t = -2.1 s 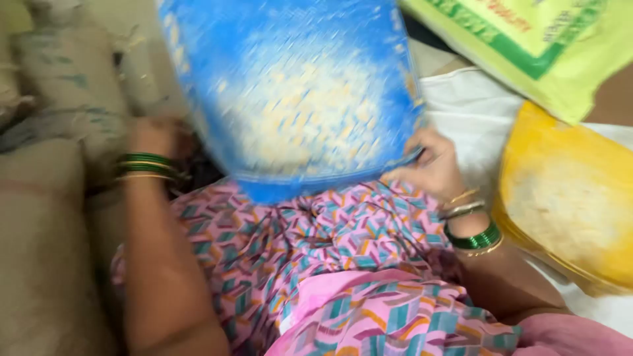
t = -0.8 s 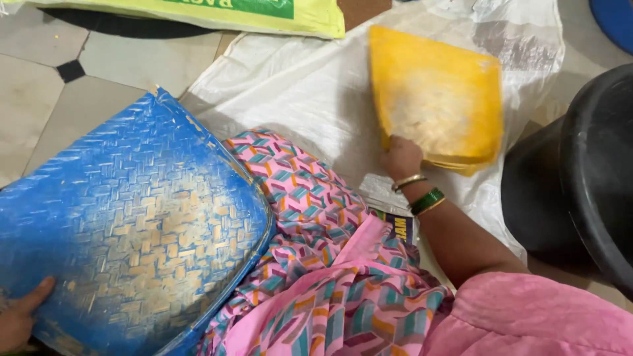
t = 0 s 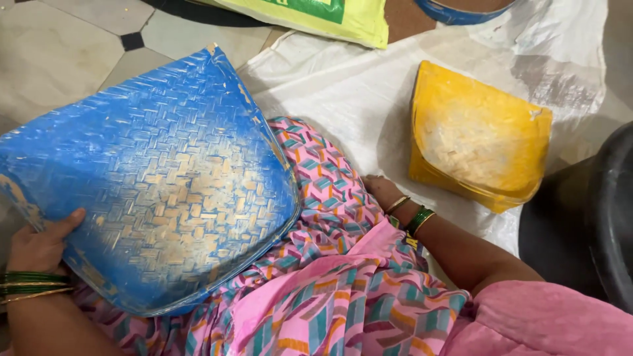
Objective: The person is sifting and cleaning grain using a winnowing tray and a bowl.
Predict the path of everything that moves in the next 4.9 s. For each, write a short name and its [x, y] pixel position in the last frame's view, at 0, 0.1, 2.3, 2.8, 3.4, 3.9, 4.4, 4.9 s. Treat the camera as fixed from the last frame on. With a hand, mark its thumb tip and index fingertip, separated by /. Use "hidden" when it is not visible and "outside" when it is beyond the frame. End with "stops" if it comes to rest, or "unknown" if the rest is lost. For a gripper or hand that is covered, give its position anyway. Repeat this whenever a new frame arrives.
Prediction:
blue woven winnowing tray: [163, 183] [163, 183] hidden hidden [150, 192] [152, 189] [151, 190] [139, 190]
yellow woven winnowing tray: [477, 136] [477, 136] [477, 136] [477, 136] [477, 136] [466, 101] [473, 108] [467, 111]
large black plastic tub: [589, 218] [589, 218] outside outside [582, 180] stops
right hand: [363, 194]/[360, 187] [362, 196]/[360, 191] [615, 139]/outside [610, 161]/outside [502, 176]/[531, 180] [406, 144]/[441, 127] [413, 147]/[444, 135] [409, 145]/[437, 140]

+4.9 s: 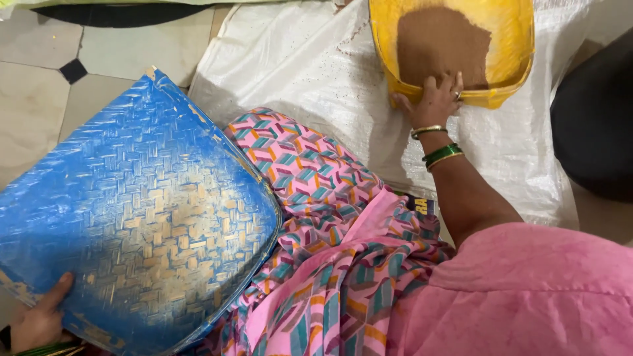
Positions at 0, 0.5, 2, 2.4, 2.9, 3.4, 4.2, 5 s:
blue woven winnowing tray: [136, 216] [146, 216] [138, 218] [138, 221] [140, 215] [148, 209] [176, 193] [190, 180]
yellow woven winnowing tray: [451, 42] [455, 40] [445, 44] [441, 43] [456, 31] [449, 18] outside [207, 41]
left hand: [67, 281]/[75, 274] [61, 268]/[52, 269] [60, 265]/[49, 277] [62, 270]/[48, 286] [66, 268]/[73, 271] [59, 267]/[80, 277] [57, 239]/[76, 232] [80, 227]/[100, 217]
right hand: [395, 97]/[425, 84] [486, 85]/[506, 96] [443, 86]/[437, 92] [443, 81]/[435, 83] [470, 80]/[454, 79] [452, 93]/[443, 85] [293, 66]/[286, 25] [257, 51]/[241, 16]

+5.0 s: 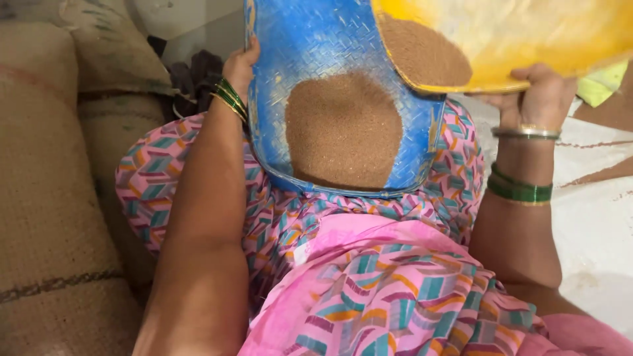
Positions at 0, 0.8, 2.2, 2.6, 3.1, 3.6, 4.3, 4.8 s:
blue woven winnowing tray: [338, 91] [359, 97] [354, 86] [354, 84] [356, 84] [360, 87] [351, 87] [356, 89]
yellow woven winnowing tray: [504, 25] [614, 229] [602, 204] stops
left hand: [255, 36]/[266, 45] [265, 58]/[269, 55] [267, 81]/[262, 70] [265, 80]/[261, 67] [265, 79]/[259, 62] stops
right hand: [523, 68]/[537, 36] outside [404, 107]/[392, 115] [365, 100]/[328, 79] [409, 175]/[387, 180] [348, 170]/[330, 174] [392, 175]/[394, 176] [369, 43]/[346, 39]

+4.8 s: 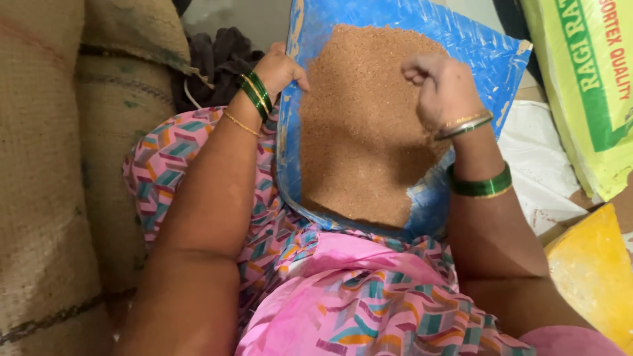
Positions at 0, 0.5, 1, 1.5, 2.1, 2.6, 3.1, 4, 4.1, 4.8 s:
blue woven winnowing tray: [391, 114] [391, 113] [394, 116] [395, 112] [405, 102] [479, 13] outside [410, 61] [421, 46] [451, 24]
left hand: [306, 80]/[299, 57] [309, 79]/[301, 57] [309, 80]/[299, 54] [307, 81]/[309, 64] [294, 112]/[309, 99] [310, 60]/[314, 45] [317, 5]/[326, 1] [313, 50]/[318, 57] [320, 41]/[323, 47] [360, 53]/[354, 24]
right hand: [425, 77]/[403, 66] [421, 91]/[406, 88] [362, 97]/[365, 94] [498, 126]/[526, 116] [483, 160]/[470, 149] [531, 123]/[541, 110] [557, 102]/[565, 81] [477, 105]/[475, 102] [492, 96]/[490, 90] [488, 97]/[486, 91]

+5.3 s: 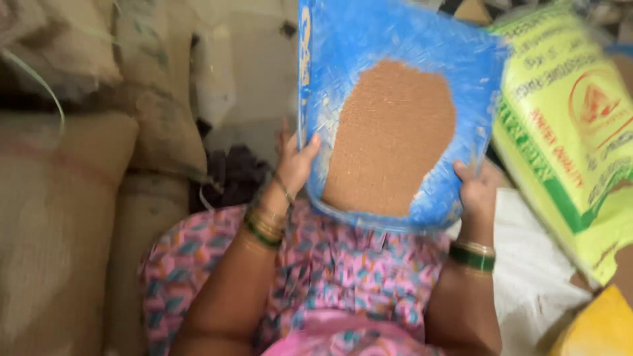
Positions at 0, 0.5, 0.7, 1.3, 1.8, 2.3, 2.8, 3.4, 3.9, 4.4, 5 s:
blue woven winnowing tray: [396, 119] [392, 110] [427, 87] [402, 112] [412, 107] [428, 92] [399, 122] [437, 95] [409, 110] [393, 122] [405, 104]
left hand: [315, 138]/[307, 127] [318, 128]/[322, 128] [322, 128]/[326, 122] [311, 148]/[314, 136] [318, 144]/[321, 133] [321, 131]/[323, 120] [331, 143]/[331, 132] [324, 128]/[323, 110] [319, 136]/[320, 130] [319, 137]/[320, 132] [323, 124]/[320, 116]
right hand: [454, 165]/[453, 158] [453, 155]/[451, 148] [476, 156]/[484, 139] [460, 170]/[464, 161] [463, 168]/[464, 158] [476, 160]/[481, 146] [447, 167]/[447, 161] [475, 160]/[479, 148] [459, 164]/[461, 155] [452, 164]/[452, 156] [461, 156]/[463, 147]

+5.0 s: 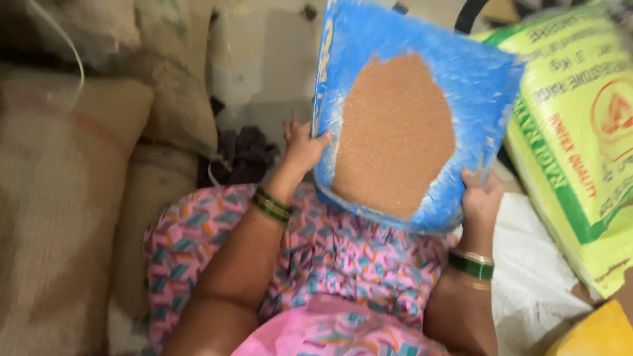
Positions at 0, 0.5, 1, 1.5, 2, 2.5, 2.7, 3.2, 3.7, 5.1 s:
blue woven winnowing tray: [408, 121] [392, 148] [388, 153] [394, 146] [386, 148] [418, 117] [393, 150] [384, 154] [402, 126] [414, 128]
left hand: [328, 136]/[325, 128] [330, 156]/[331, 152] [329, 150]/[333, 149] [327, 149]/[326, 146] [317, 165]/[319, 160] [327, 141]/[331, 132] [331, 153]/[333, 149] [322, 165]/[323, 158] [324, 144]/[327, 137] [346, 146]/[347, 136]
right hand: [459, 173]/[462, 165] [447, 186]/[447, 181] [444, 185]/[445, 181] [451, 181]/[450, 176] [445, 190]/[448, 183] [468, 177]/[471, 168] [451, 180]/[452, 177] [444, 186]/[446, 182] [458, 173]/[460, 166] [458, 182]/[458, 176]

